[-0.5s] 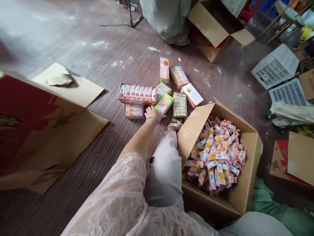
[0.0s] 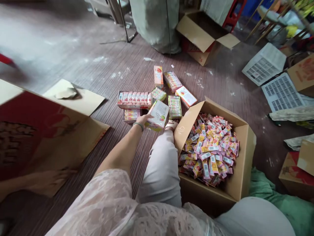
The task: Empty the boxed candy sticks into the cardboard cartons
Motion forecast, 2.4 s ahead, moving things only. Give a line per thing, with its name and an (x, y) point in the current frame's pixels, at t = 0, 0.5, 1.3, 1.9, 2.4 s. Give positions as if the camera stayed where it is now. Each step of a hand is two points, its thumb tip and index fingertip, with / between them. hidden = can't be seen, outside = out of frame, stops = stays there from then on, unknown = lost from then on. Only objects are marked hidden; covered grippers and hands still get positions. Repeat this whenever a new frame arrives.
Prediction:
green and pink guava candy box: (183, 110) (242, 115) (237, 147) (218, 147) (217, 151)

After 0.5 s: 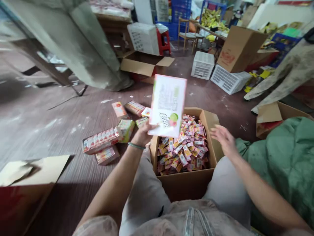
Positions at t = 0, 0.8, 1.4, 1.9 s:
green and pink guava candy box: (168, 106) (194, 129) (186, 137) (189, 140)
left hand: (158, 127)/(161, 118) (187, 129)/(186, 130) (182, 141)/(179, 135) (176, 138)/(174, 131)
right hand: (216, 131)/(214, 127) (206, 127)/(202, 130) (193, 138)/(193, 134) (199, 137)/(197, 139)

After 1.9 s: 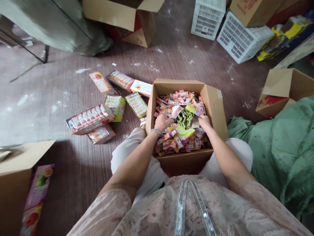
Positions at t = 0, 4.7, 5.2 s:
green and pink guava candy box: (187, 121) (192, 100) (240, 126)
left hand: (173, 119)/(170, 110) (140, 88)/(159, 86) (157, 96)/(156, 102)
right hand: (198, 117)/(196, 119) (213, 105)/(201, 109) (272, 140)/(278, 111)

